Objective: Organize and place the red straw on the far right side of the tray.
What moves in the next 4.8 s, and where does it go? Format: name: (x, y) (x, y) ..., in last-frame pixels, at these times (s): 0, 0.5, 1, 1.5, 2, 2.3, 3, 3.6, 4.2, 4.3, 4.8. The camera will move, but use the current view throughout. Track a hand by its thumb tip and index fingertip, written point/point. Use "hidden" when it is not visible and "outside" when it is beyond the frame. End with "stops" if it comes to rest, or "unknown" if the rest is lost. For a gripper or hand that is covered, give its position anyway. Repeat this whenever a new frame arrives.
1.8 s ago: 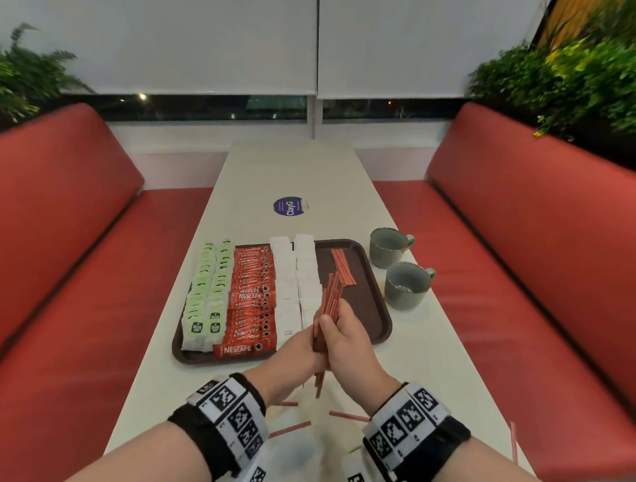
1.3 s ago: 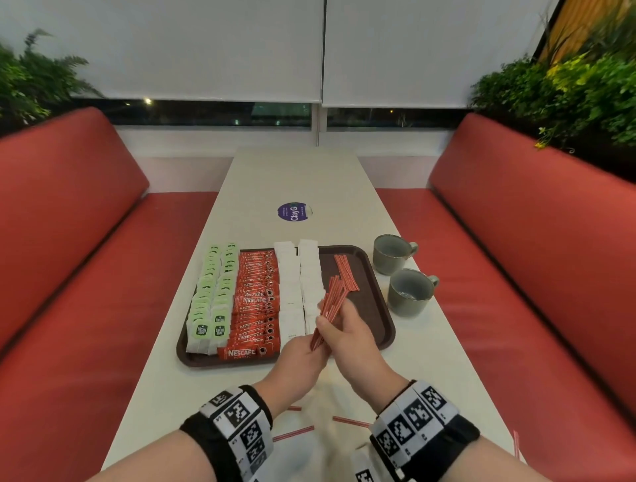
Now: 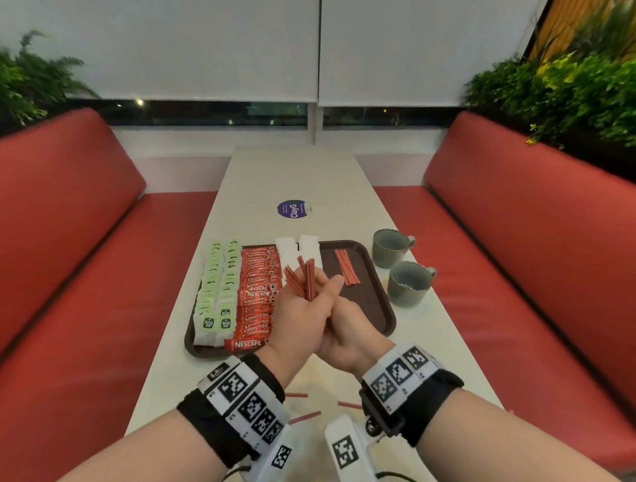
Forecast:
bundle of red straws: (303, 284) (273, 347) (277, 387) (292, 403) (301, 419) (297, 402) (290, 378) (318, 335) (290, 336) (290, 337) (287, 347)
single red straw: hidden (427, 404) (427, 404) (390, 395) (385, 394) (381, 393) (373, 391) hidden hidden hidden hidden
single red straw: (515, 420) (515, 420) (485, 423) (396, 392) (388, 389) (383, 387) (371, 382) hidden hidden hidden hidden
left hand: (335, 275)/(332, 279) (299, 357)/(284, 368) (288, 410)/(283, 388) (295, 416)/(295, 399) (264, 422)/(278, 411) (275, 398)/(281, 396) (278, 380)/(279, 380) (334, 309)/(345, 314) (303, 318)/(309, 334) (303, 319)/(307, 333) (305, 324)/(303, 330)
right hand: (314, 281)/(293, 276) (477, 393)/(471, 388) (502, 440)/(496, 444) (408, 403)/(404, 400) (378, 405)/(373, 404) (375, 404)/(376, 413) (386, 395)/(383, 400) (332, 314)/(336, 311) (374, 396)/(370, 401) (373, 398)/(370, 404) (375, 392)/(371, 400)

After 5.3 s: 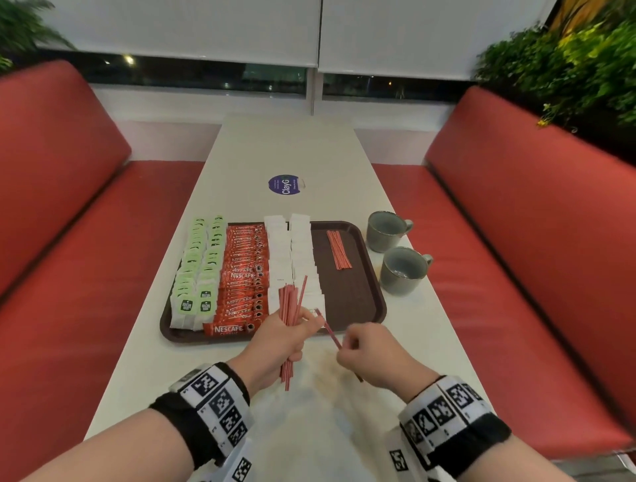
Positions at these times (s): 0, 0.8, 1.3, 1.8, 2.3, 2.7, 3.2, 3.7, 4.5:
bundle of red straws: (288, 331) (312, 246) (299, 252) (309, 249) (347, 238) (343, 242) (340, 241) (333, 253) (333, 246)
left hand: (322, 319)/(313, 322) (337, 242)/(332, 236) (308, 222)/(337, 236) (312, 244)/(317, 246) (291, 258)/(298, 261) (319, 224)/(322, 236) (330, 212)/(339, 234) (326, 205)/(332, 231) (333, 219)/(343, 237)
right hand: (341, 351)/(347, 355) (313, 247)/(293, 243) (298, 271)/(297, 277) (307, 267)/(302, 266) (345, 248)/(347, 250) (345, 247)/(349, 250) (345, 237)/(346, 242) (334, 240)/(336, 245) (425, 309)/(426, 296)

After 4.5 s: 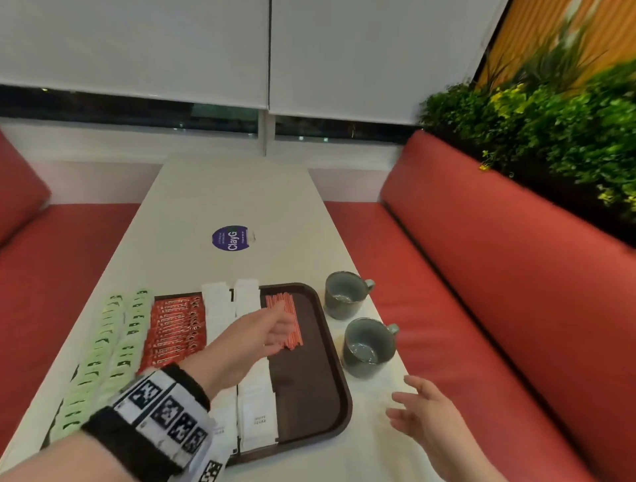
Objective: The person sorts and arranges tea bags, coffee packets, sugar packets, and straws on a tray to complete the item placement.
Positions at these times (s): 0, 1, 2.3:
gray mug: (368, 347) (363, 330) (361, 334)
left hand: (283, 303)/(296, 321) (330, 242)/(347, 271) (32, 468)/(43, 457)
right hand: (398, 403)/(397, 384) (372, 361)/(371, 338) (347, 398)/(354, 409)

